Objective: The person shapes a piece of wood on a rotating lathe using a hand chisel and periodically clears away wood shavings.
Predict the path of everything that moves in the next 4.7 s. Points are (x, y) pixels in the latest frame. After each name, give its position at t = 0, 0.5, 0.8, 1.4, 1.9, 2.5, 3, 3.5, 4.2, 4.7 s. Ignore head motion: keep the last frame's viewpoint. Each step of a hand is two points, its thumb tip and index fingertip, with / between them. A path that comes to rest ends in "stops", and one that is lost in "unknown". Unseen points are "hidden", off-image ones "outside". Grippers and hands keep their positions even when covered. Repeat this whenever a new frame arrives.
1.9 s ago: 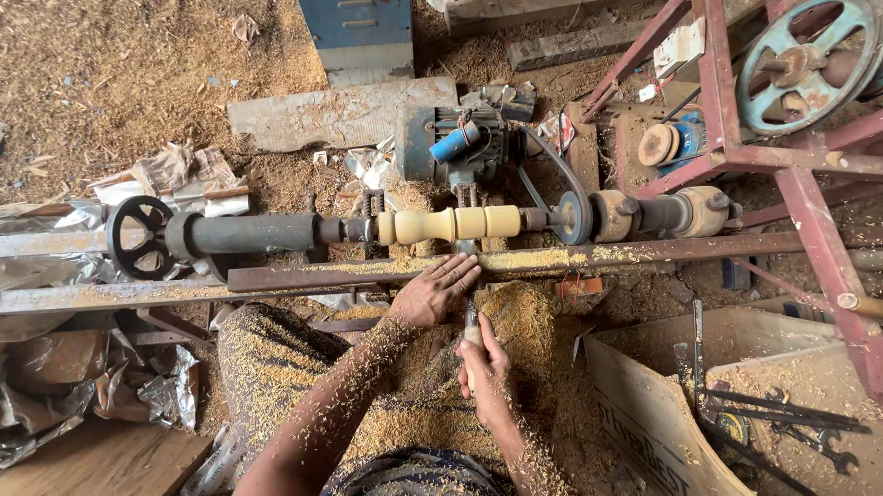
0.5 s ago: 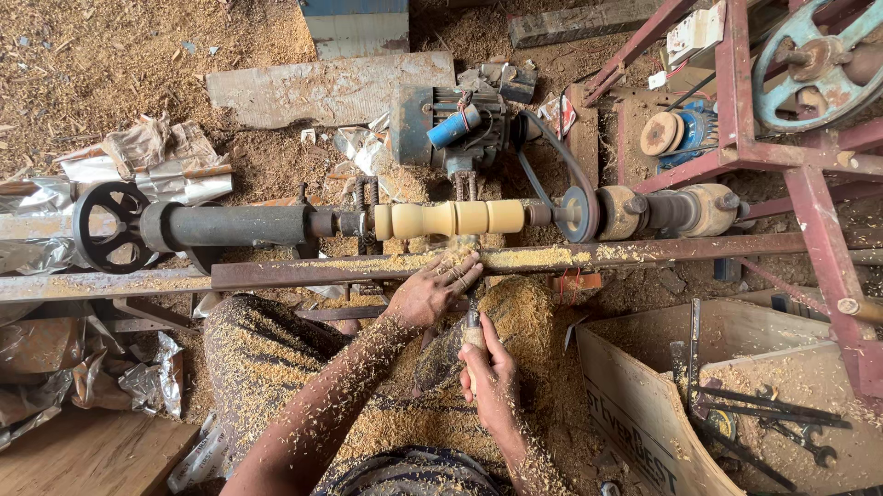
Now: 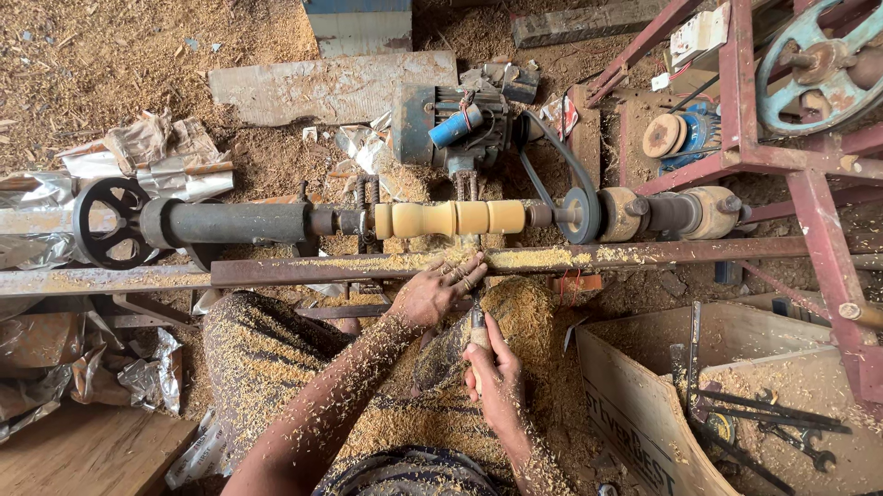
left hand: (440, 333)/(481, 278) (450, 302)/(485, 267) (455, 302)/(487, 272) (458, 298)/(491, 270) (451, 307)/(460, 289) (441, 302)/(464, 277) (443, 297)/(476, 266) (439, 305)/(440, 295) (443, 308)/(455, 288) (450, 299)/(452, 291)

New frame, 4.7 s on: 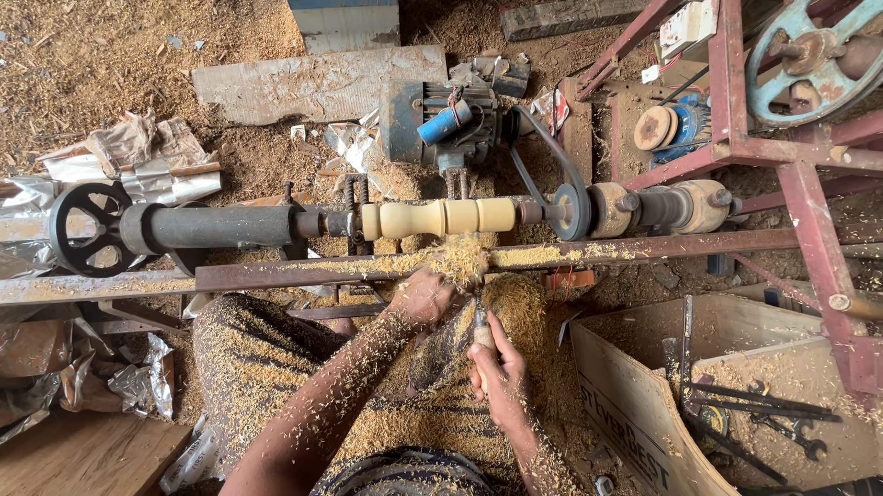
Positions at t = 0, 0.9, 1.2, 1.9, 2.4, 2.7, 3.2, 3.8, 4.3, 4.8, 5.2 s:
wooden-handled flat chisel: (481, 327) (570, 406) (578, 416) (522, 344) (497, 331) (497, 329) (494, 327) (499, 329) (505, 328) (510, 331) (514, 331)
left hand: (443, 298)/(445, 290) (425, 374)/(415, 358) (442, 344)/(438, 326) (473, 317)/(504, 281) (468, 296)/(496, 273) (470, 294)/(499, 270) (469, 292)/(496, 264) (473, 294)/(500, 267) (476, 294)/(500, 273) (467, 301)/(478, 291) (475, 303)/(478, 300)
right hand: (476, 351)/(493, 313) (564, 428)/(584, 402) (569, 439)/(587, 417) (523, 370)/(537, 335) (495, 354)/(505, 320) (493, 351)/(504, 319) (491, 351)/(503, 319) (496, 352)/(508, 320) (502, 351)/(512, 318) (511, 351)/(520, 319) (513, 350)/(523, 318)

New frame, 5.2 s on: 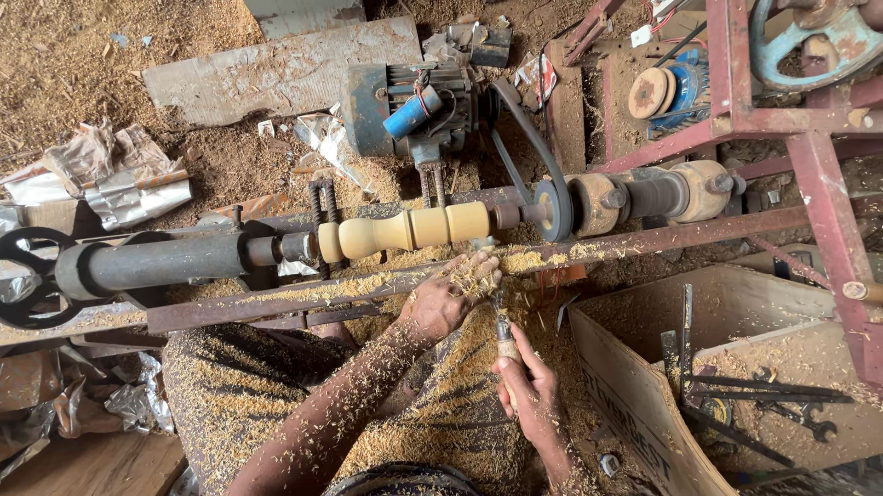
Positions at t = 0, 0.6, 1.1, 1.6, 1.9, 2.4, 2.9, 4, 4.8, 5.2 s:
wooden-handled flat chisel: (506, 338) (512, 339) (505, 342) (493, 344) (485, 346) (564, 378) hidden hidden outside (582, 480)
left hand: (465, 308)/(468, 303) (460, 305)/(467, 296) (455, 308)/(454, 303) (442, 308)/(447, 298) (440, 304)/(443, 293) (435, 326)/(441, 319) (403, 329)/(399, 320) (497, 255)/(498, 247) (455, 243)/(450, 204) (454, 226)/(465, 201)
right hand: (504, 364)/(514, 326) (509, 363)/(517, 325) (501, 363)/(510, 324) (491, 364)/(500, 325) (484, 364)/(494, 324) (531, 388)/(555, 357) (535, 423)/(544, 404) (540, 420)/(538, 416) (511, 478)/(508, 475) (525, 445)/(521, 442)

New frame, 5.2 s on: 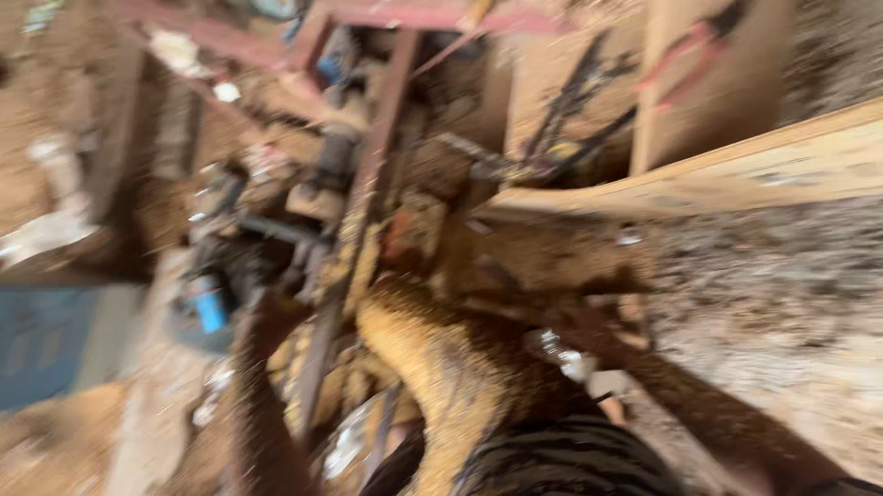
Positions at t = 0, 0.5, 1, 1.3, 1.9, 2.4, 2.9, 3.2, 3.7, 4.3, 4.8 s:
wooden-handled flat chisel: (545, 311) hidden hidden hidden hidden (549, 175) stops
dark pointed metal file: (556, 79) (556, 79) (556, 79) (556, 79) hidden hidden (357, 328) (379, 346) (531, 155) (521, 152) (509, 148)
long narrow steel turning tool: (571, 86) (571, 86) (571, 86) (571, 86) (571, 86) (571, 86) (571, 86) (571, 86) hidden hidden (569, 213)
left hand: (321, 302)/(310, 280) (321, 309)/(284, 283) (415, 411)/(407, 398) (420, 410)/(415, 399) (415, 426)/(413, 414) (415, 415)/(415, 396) (457, 318)/(466, 308) (422, 338)/(437, 332) (410, 409)/(417, 403) (412, 420)/(421, 416) (411, 414)/(419, 409)
right hand: (554, 320)/(556, 320) (566, 121)/(560, 133) (568, 101)/(565, 113) (570, 94)/(569, 105) (501, 95)/(510, 100) (500, 67)/(514, 54) (371, 331)/(358, 301) (442, 335)/(425, 310) (520, 143)/(525, 149) (499, 96)/(501, 102) (538, 190)/(540, 199)

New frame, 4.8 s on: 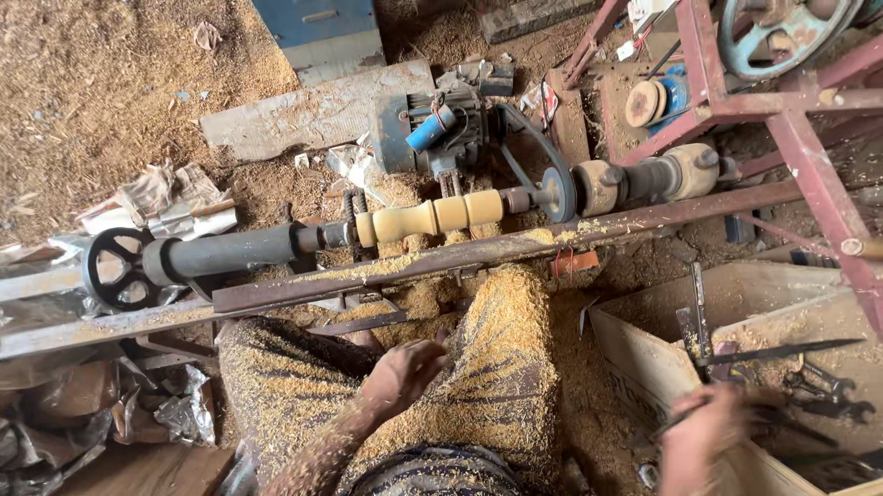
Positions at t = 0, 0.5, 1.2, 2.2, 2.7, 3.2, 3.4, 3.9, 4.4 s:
long narrow steel turning tool: (690, 413) (471, 336) (435, 329) (427, 326) (425, 324) (426, 324) (426, 324) (427, 323) (445, 321)
left hand: (447, 355)/(444, 357) (439, 309)/(455, 271) (434, 294)/(442, 254) (427, 295)/(438, 253) (426, 294)/(439, 254) (426, 293)/(438, 253) (424, 295)/(438, 254) (428, 293)/(441, 254) (442, 296)/(446, 256)
right hand: (698, 376)/(691, 381) (476, 370)/(480, 337) (430, 347)/(442, 315) (419, 346)/(435, 316) (416, 345)/(435, 317) (418, 345)/(436, 315) (418, 346)/(436, 317) (418, 346)/(436, 315) (440, 350)/(454, 324)

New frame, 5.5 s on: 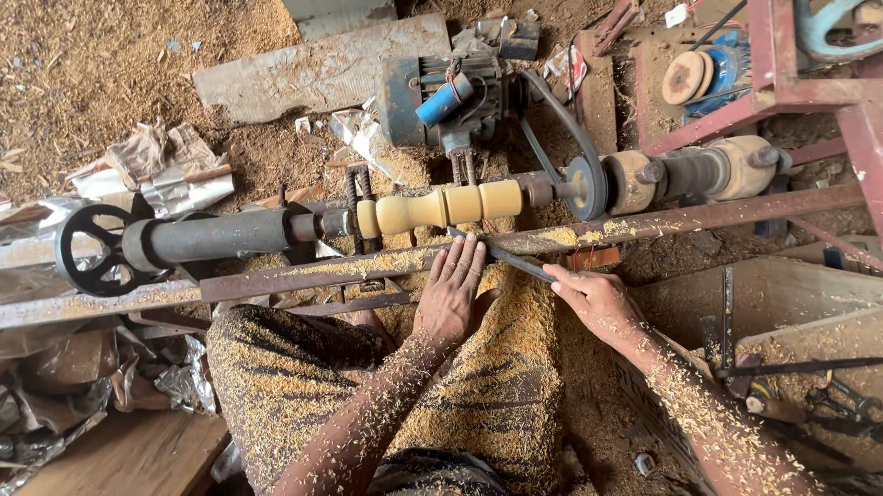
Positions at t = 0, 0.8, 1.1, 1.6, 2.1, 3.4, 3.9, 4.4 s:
long narrow steel turning tool: (535, 270) (537, 268) (535, 269) (531, 270) (532, 272) (486, 324) (470, 318) (466, 318)
left hand: (500, 291)/(478, 242) (502, 288)/(478, 239) (502, 288)/(478, 238) (493, 279)/(475, 234) (497, 282)/(476, 235) (458, 292)/(472, 251) stops
right hand: (555, 287)/(550, 265) (555, 283)/(551, 263) (554, 284)/(549, 264) (547, 285)/(545, 264) (546, 285)/(545, 263) (486, 349)/(490, 311) (470, 343)/(479, 308) (467, 339)/(476, 305)

